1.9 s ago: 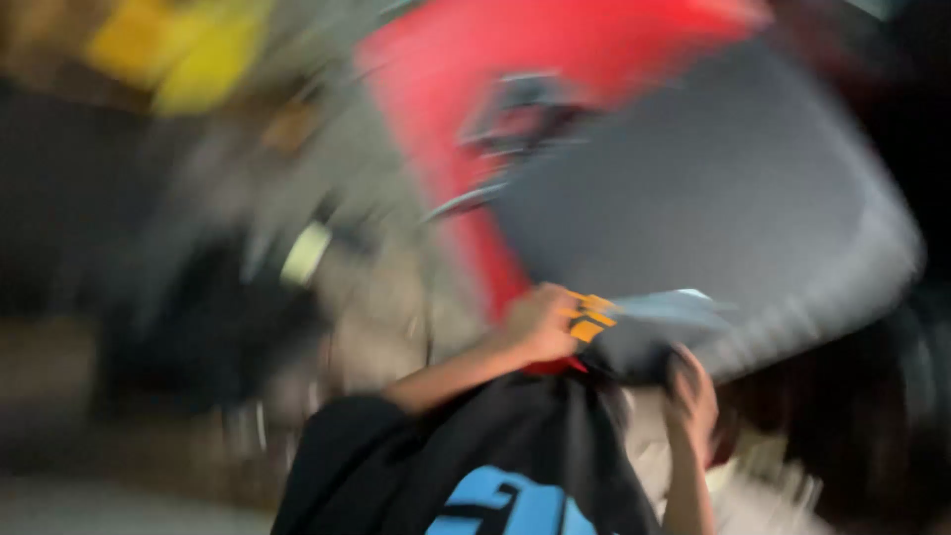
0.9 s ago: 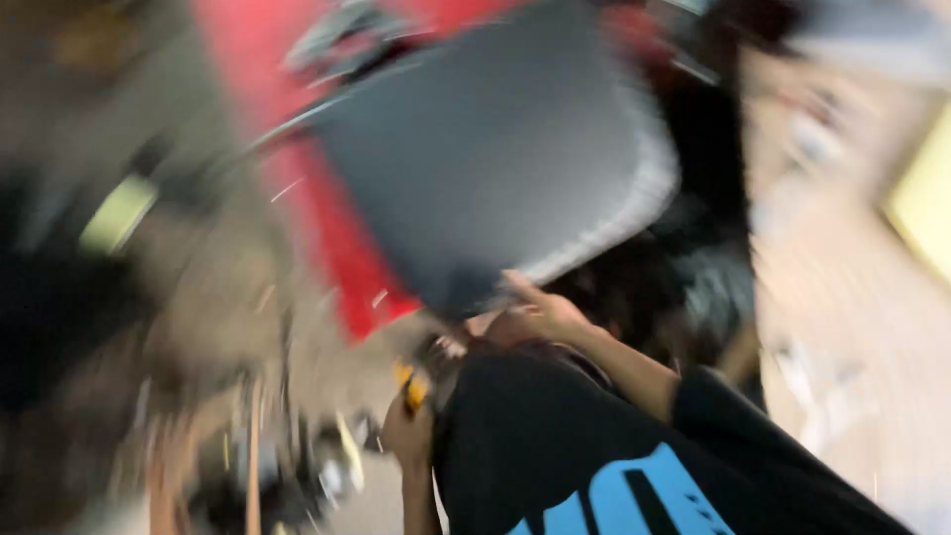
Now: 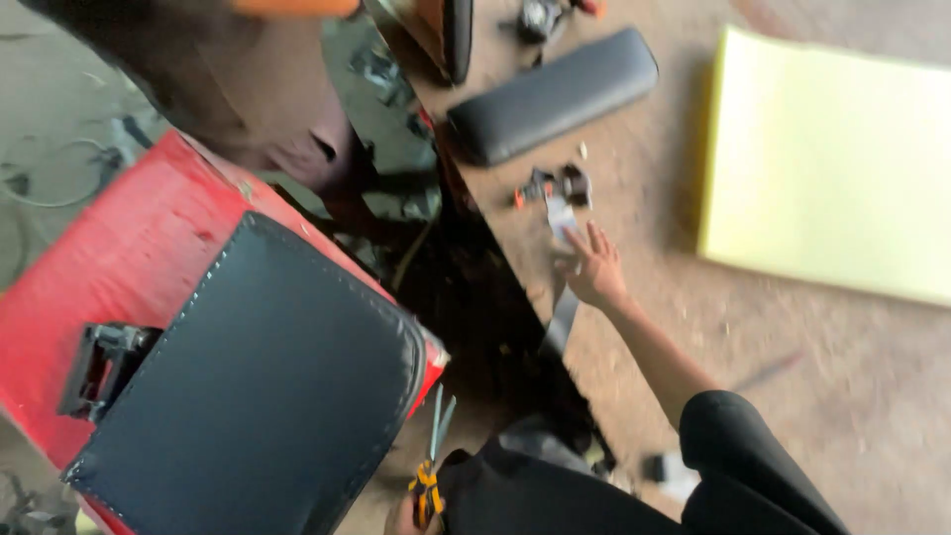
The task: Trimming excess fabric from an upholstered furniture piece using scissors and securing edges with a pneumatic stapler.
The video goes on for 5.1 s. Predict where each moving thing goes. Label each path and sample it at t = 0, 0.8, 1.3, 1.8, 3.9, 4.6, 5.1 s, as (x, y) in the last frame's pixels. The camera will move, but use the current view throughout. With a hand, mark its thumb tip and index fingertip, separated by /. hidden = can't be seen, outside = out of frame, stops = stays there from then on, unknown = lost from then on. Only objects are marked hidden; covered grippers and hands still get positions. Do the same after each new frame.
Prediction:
orange-handled scissors: (429, 468) (474, 392) (448, 381) (392, 367) hidden hidden (368, 451)
left hand: (444, 497)/(423, 486) (485, 432)/(471, 434) (464, 418)/(454, 424) (409, 399)/(398, 413) unknown
right hand: (561, 267)/(564, 226) (634, 221)/(628, 199) (620, 233)/(627, 202) (546, 224)/(552, 202) (719, 228)/(743, 211) (719, 215)/(749, 205) (710, 215)/(732, 217)

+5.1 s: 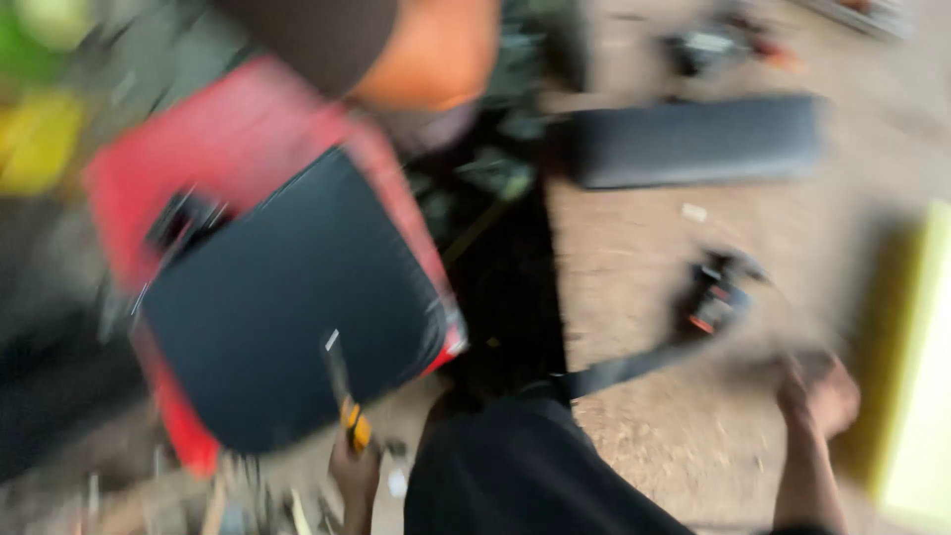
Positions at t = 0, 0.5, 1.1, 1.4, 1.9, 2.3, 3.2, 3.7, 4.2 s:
orange-handled scissors: (348, 409) (350, 452) (270, 492) (265, 475) (270, 477) (279, 476) (300, 469) (305, 466) (305, 463)
left hand: (374, 437)/(351, 410) (378, 479)/(365, 477) (282, 532)/outside (262, 515)/(244, 508) (278, 524)/(261, 520) (298, 516)/(280, 519) (327, 502)/(305, 511) (331, 496)/(311, 507) (330, 495)/(317, 501)
right hand: (792, 352)/(817, 364) (571, 310)/(578, 297) (320, 426)/(322, 414) (283, 441)/(274, 420) (275, 435)/(265, 412) (270, 428)/(267, 403) (264, 429)/(261, 401) (260, 429)/(260, 401) (256, 432)/(260, 401)

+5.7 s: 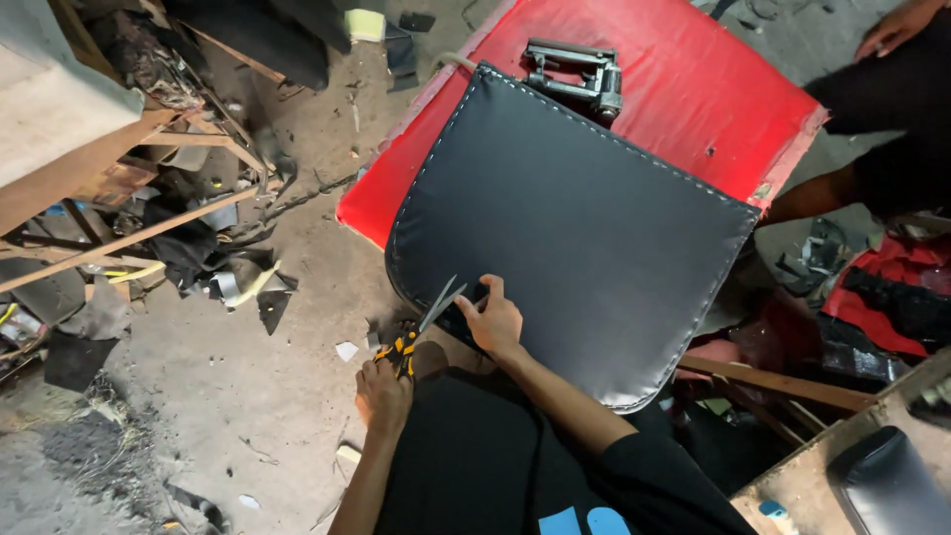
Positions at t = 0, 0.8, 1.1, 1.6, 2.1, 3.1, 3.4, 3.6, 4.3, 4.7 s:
orange-handled scissors: (415, 336) (413, 337) (413, 336) (413, 336) (367, 309) (401, 275) (383, 270) (389, 267) (391, 260) (381, 266)
left hand: (403, 378)/(390, 373) (406, 382)/(392, 373) (405, 383)/(390, 371) (400, 379)/(389, 374) (387, 350)/(368, 341) (423, 314)/(383, 296) (420, 311)/(380, 295) (416, 308)/(375, 292) (417, 302)/(379, 286) (413, 303)/(390, 293)
right hand: (456, 300)/(481, 283) (456, 306)/(478, 285) (454, 309)/(479, 284) (455, 308)/(483, 284) (444, 304)/(480, 284) (438, 322)/(444, 300) (429, 321)/(431, 307) (422, 327)/(429, 306) (427, 317)/(438, 304) (446, 315)/(452, 323)

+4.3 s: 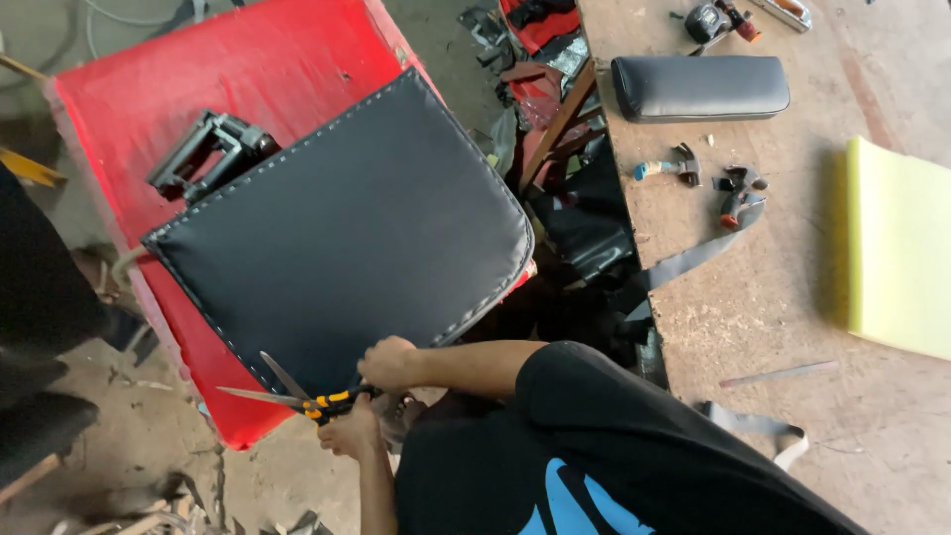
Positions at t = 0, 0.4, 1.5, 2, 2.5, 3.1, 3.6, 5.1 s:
orange-handled scissors: (308, 406) (310, 418) (343, 469) (332, 464) (324, 472) (321, 512) (315, 514) (332, 477)
left hand: (362, 394)/(330, 426) (361, 398)/(342, 417) (379, 485)/(367, 494) (368, 473)/(360, 487) (360, 487)/(359, 493) (355, 507)/(357, 518) (352, 520)/(350, 520) (367, 483)/(362, 494)
right hand: (377, 390)/(371, 374) (382, 371)/(393, 367) (379, 374)/(369, 371) (383, 371)/(374, 369) (391, 375)/(378, 369) (391, 358)/(393, 352) (390, 365)/(390, 359) (390, 379)/(380, 369)

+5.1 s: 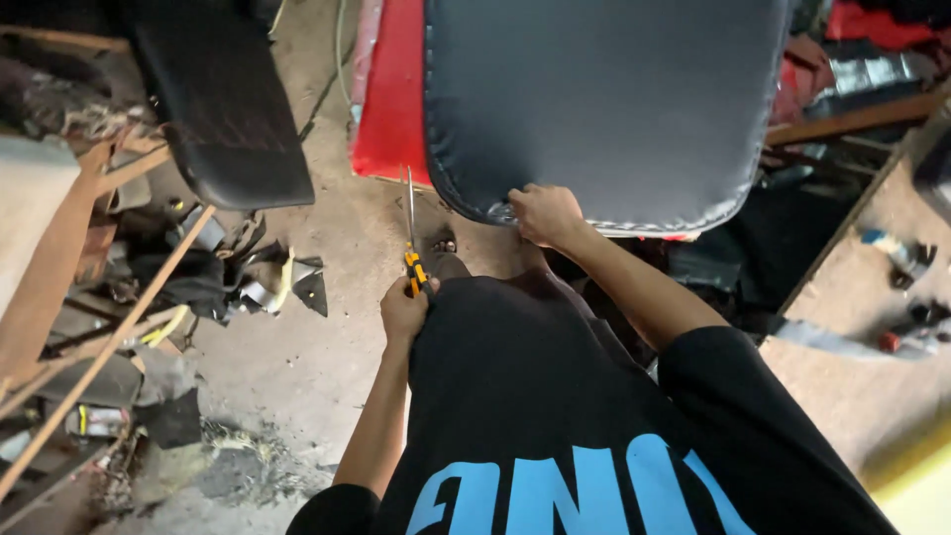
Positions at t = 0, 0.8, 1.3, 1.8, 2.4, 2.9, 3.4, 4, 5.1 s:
orange-handled scissors: (413, 254) (432, 240) (445, 194) (578, 208) (807, 398) (804, 401) (804, 401) (804, 401) hidden
left hand: (440, 282)/(425, 286) (443, 281)/(424, 278) (471, 239)/(453, 228) (572, 259)/(577, 231) (540, 201)/(529, 199) (512, 200)/(507, 195) (508, 215)/(492, 211) (512, 204)/(495, 201) outside
right hand: (520, 221)/(520, 206) (526, 208)/(535, 203) (513, 207)/(517, 192) (616, 231)/(608, 207) (823, 392)/(809, 397) (832, 318)/(848, 318) (554, 225)/(552, 238) (525, 210)/(531, 238) (497, 224)/(514, 218)

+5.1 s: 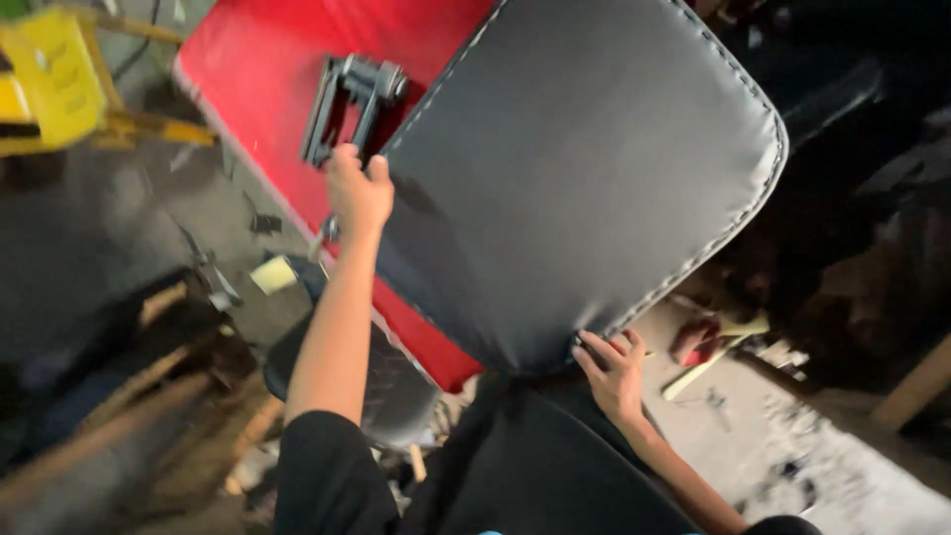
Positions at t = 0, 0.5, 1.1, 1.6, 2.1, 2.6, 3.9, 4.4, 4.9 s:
pneumatic stapler: (352, 107) (313, 86) (482, 375) (514, 381) (517, 378) (497, 374) (533, 260) stops
left hand: (378, 163)/(359, 155) (348, 124)/(330, 110) (501, 414)/(501, 409) (526, 416)/(521, 408) (527, 413)/(519, 404) (516, 423)/(508, 411) (570, 304)/(591, 315) (587, 305)/(588, 308) (586, 315)/(591, 311)
right hand: (580, 354)/(588, 335) (581, 353)/(586, 334) (578, 359)/(595, 322) (594, 355)/(609, 319) (592, 359)/(608, 314) (600, 342)/(647, 299) (635, 345)/(665, 304) (635, 352)/(660, 308) (634, 353)/(656, 308)

